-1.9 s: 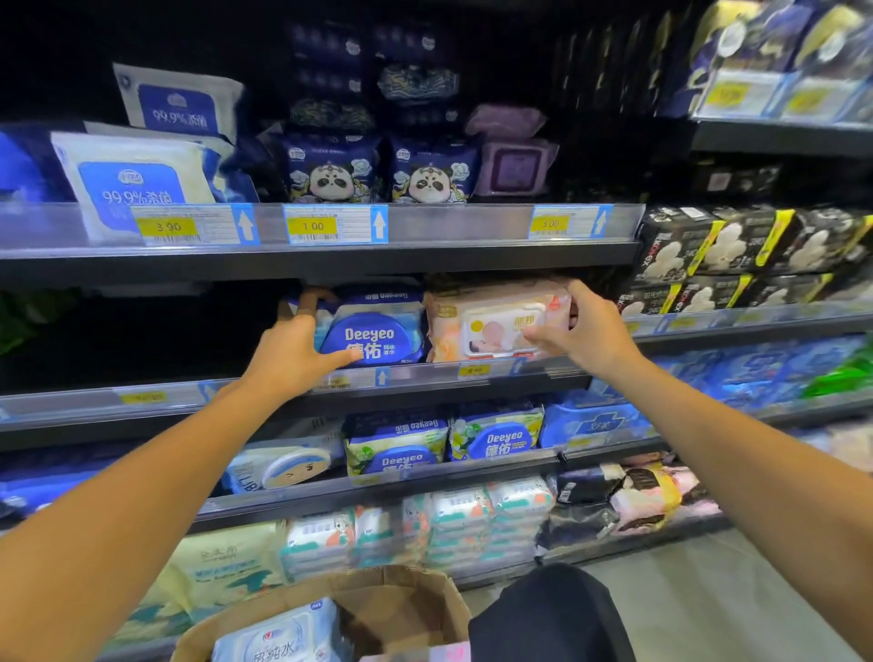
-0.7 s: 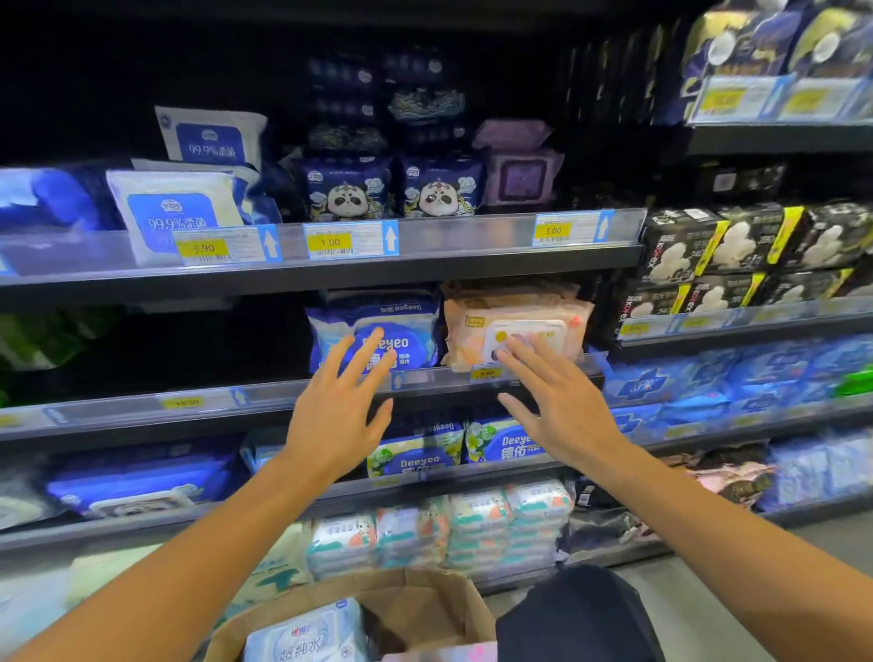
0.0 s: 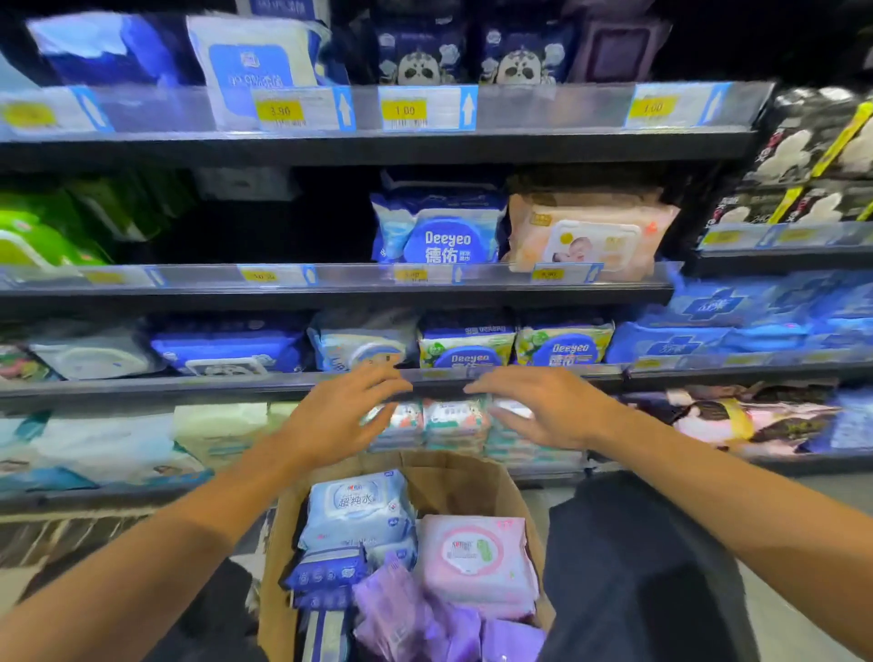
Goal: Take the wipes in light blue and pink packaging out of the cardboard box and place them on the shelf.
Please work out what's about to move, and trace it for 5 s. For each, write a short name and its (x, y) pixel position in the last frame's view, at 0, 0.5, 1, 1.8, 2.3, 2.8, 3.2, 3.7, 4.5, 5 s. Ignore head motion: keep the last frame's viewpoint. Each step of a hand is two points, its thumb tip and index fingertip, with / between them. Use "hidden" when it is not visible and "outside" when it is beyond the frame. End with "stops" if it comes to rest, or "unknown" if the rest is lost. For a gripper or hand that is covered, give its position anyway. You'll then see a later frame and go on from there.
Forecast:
light blue wipes pack: (357, 509) (357, 509) (358, 502) (353, 505) (333, 476) (265, 381) (118, 310) outside outside (3, 253)
pink wipes pack: (476, 561) (476, 561) (450, 526) (441, 536) (437, 473) (432, 382) (353, 294) (264, 221) (296, 224) (273, 217)
left hand: (391, 405)/(404, 388) (334, 500)/(332, 478) (351, 491)/(317, 520) (362, 524)/(332, 518) (340, 492)/(312, 470) (280, 405)/(256, 364) (170, 343)/(151, 297) (54, 319)/(38, 277) (0, 339)/(8, 290) (58, 282)/(49, 255)
right hand: (494, 409)/(470, 387) (482, 515)/(495, 515) (463, 539)/(487, 550) (443, 546)/(461, 544) (442, 480)/(458, 460) (453, 391)/(466, 363) (393, 304)/(404, 268) (274, 204)/(323, 210) (307, 234)/(341, 215) (204, 254)/(220, 201)

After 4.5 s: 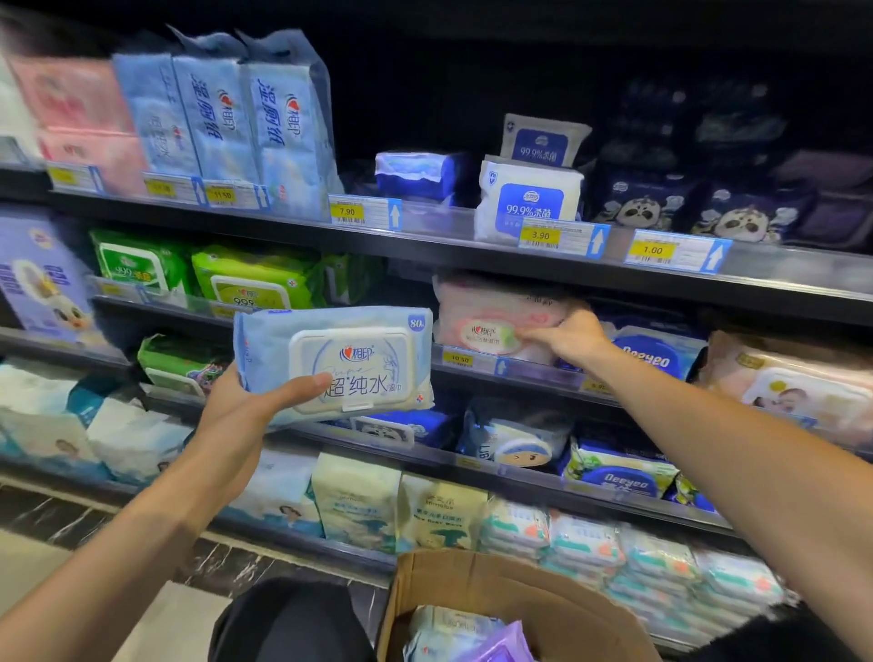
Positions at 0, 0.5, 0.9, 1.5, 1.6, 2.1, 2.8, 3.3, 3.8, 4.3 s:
light blue wipes pack: (336, 362) (357, 330) (351, 300) (363, 296) (369, 296) (388, 303) (379, 311) (387, 305) (396, 298) (398, 294)
left hand: (323, 387)/(309, 342) (352, 345)/(329, 317) (338, 301)/(285, 277) (334, 269)/(319, 280) (347, 274)/(332, 278) (347, 318)/(335, 294) (406, 353)/(404, 332) (433, 334)/(422, 319) stops
right hand: (512, 332)/(537, 319) (452, 341)/(468, 297) (379, 319)/(419, 288) (392, 289)/(414, 277) (397, 290)/(426, 276) (412, 326)/(429, 297) (492, 365)/(492, 336) (479, 350)/(478, 325) (491, 340)/(495, 325) (500, 352)/(504, 329)

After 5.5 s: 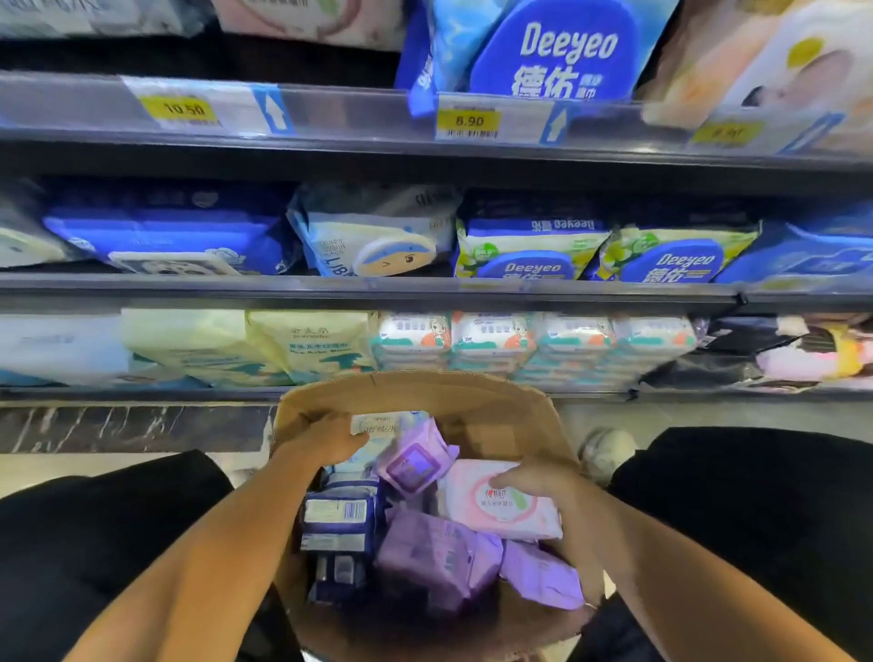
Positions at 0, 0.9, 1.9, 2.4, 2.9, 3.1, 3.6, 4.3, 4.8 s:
light blue wipes pack: (378, 440) (381, 437) (385, 437) (387, 436) (371, 450) (366, 452) (368, 447) (347, 421) (177, 353)
pink wipes pack: (499, 500) (487, 496) (479, 495) (485, 509) (481, 508) (477, 503) (470, 499) (484, 419) (466, 349)
left hand: (366, 435)/(355, 424) (380, 428)/(349, 441) (395, 429)/(386, 440) (404, 444)/(359, 441) (376, 480)/(328, 435) (374, 479)/(328, 425) (380, 463)/(336, 428) (346, 445)/(313, 392) (195, 409)/(121, 300)
right hand: (493, 486)/(514, 487) (528, 516)/(534, 452) (495, 540)/(512, 468) (479, 517)/(506, 485) (468, 493)/(500, 487) (462, 505)/(484, 498) (459, 499)/(478, 491) (468, 428)/(517, 376) (466, 360)/(513, 281)

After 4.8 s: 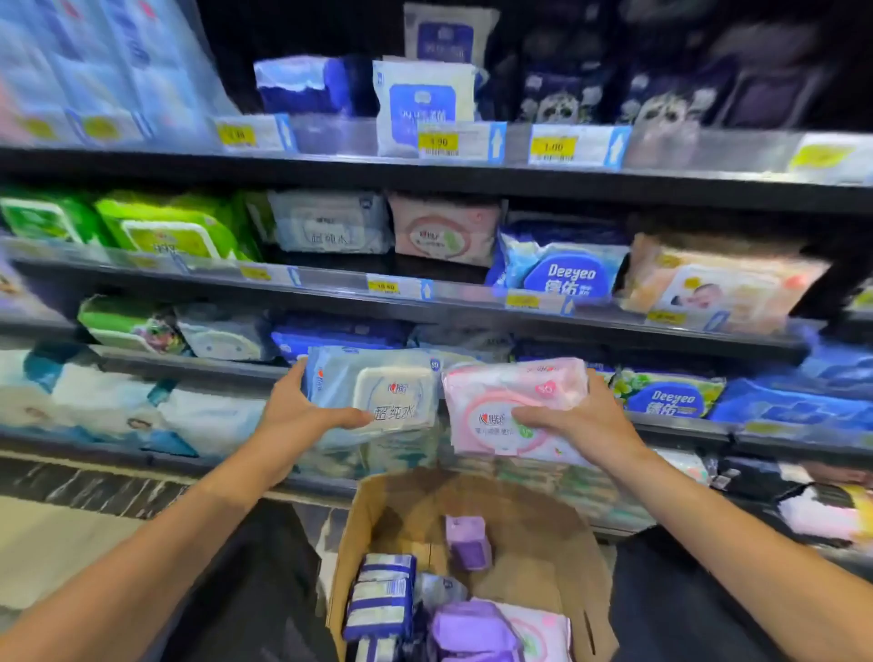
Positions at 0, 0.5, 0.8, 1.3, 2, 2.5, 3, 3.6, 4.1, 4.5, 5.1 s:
light blue wipes pack: (374, 392) (264, 301) (242, 292) (221, 311) (226, 308) (270, 289) (279, 228) (279, 219) (305, 237) stops
pink wipes pack: (517, 408) (446, 291) (415, 244) (410, 232) (411, 242) (404, 233) (404, 233) (404, 233) (404, 233) (404, 233) (432, 229)
left hand: (375, 422)/(338, 370) (259, 334)/(229, 284) (235, 322)/(209, 272) (214, 342)/(194, 300) (216, 344)/(193, 295) (251, 323)/(230, 273) (238, 243)/(210, 189) (250, 253)/(204, 194) (270, 241)/(254, 208) (287, 266)/(289, 234) (341, 272)/(342, 251)
right hand: (516, 421)/(545, 385) (458, 303)/(488, 270) (433, 238)/(460, 238) (415, 196)/(460, 222) (458, 265)/(472, 227) (300, 313)/(342, 238) (316, 263)/(354, 209) (319, 263)/(353, 215) (338, 249)/(351, 208) (373, 283)/(368, 239) (414, 265)/(438, 254)

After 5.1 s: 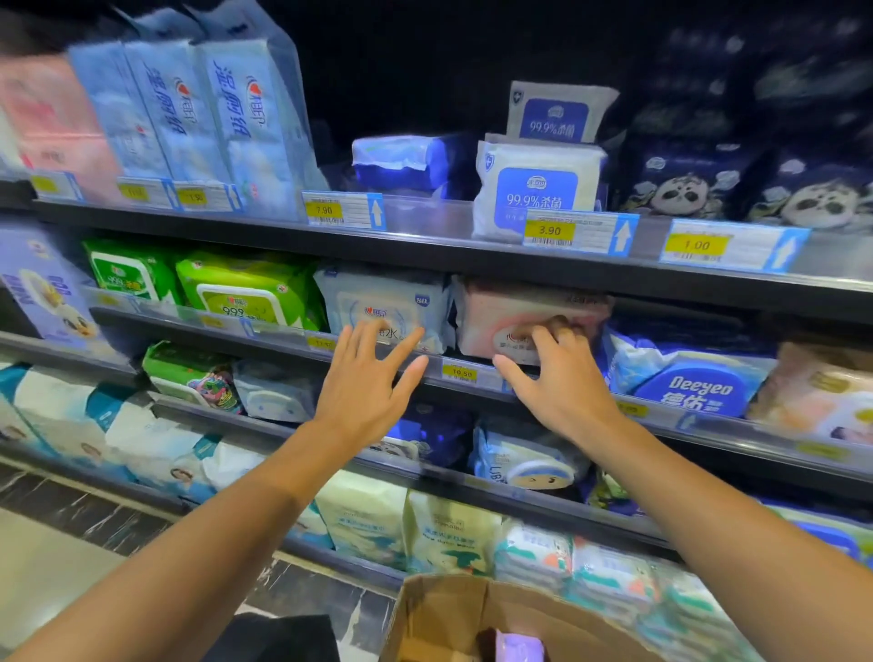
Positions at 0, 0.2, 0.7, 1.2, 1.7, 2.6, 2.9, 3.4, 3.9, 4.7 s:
left hand: (417, 358)/(417, 329) (414, 350)/(415, 325) (420, 340)/(406, 334) (465, 459)/(477, 410) outside/(506, 635) outside outside outside outside outside
right hand: (500, 356)/(525, 340) (497, 355)/(519, 338) (491, 347)/(512, 326) (531, 466)/(523, 415) outside/(595, 634) outside outside outside outside outside

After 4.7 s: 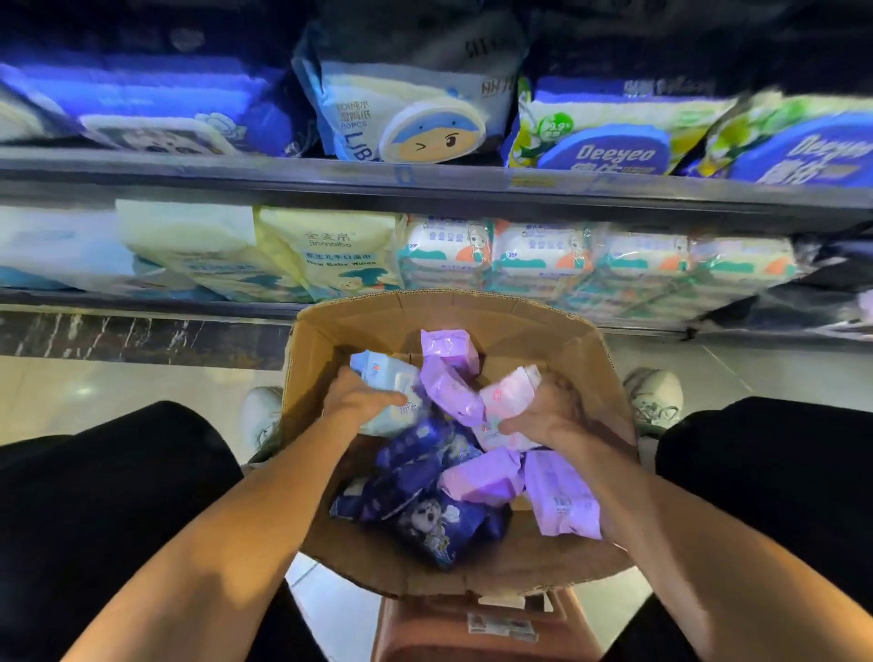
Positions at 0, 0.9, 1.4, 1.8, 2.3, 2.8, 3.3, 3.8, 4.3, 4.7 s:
light blue wipes pack: (387, 392) (315, 285) outside hidden hidden outside hidden hidden hidden outside
pink wipes pack: (509, 407) (589, 330) hidden hidden hidden hidden hidden hidden hidden hidden
left hand: (408, 399)/(361, 381) (310, 311)/(261, 245) (13, 265)/outside unknown
right hand: (492, 430)/(542, 384) (565, 329)/(612, 266) (563, 227)/(623, 107) unknown

